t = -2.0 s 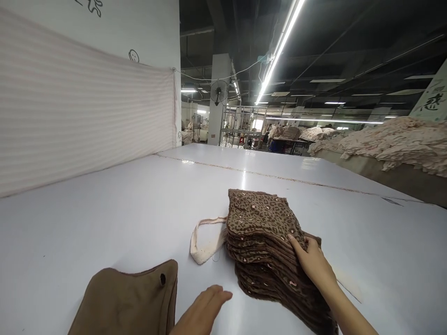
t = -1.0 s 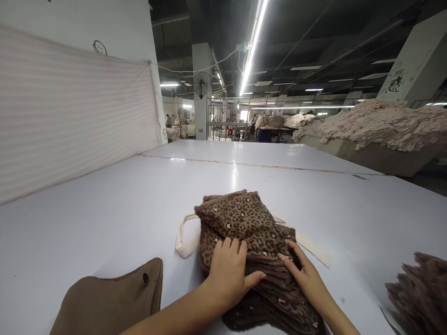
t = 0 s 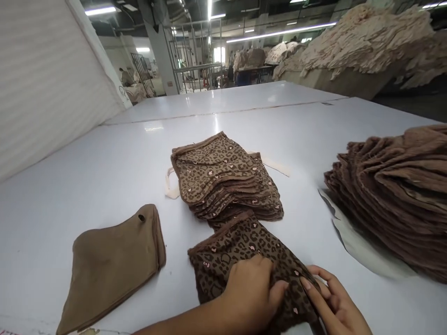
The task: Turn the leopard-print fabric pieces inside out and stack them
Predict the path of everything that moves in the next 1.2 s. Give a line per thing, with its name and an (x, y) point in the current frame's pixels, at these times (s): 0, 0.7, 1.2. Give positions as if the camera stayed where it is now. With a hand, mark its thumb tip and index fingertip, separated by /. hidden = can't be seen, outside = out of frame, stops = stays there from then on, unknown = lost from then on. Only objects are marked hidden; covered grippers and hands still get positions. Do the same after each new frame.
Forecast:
left hand: (281, 284)/(275, 280) (287, 292)/(288, 293) (290, 295)/(285, 301)

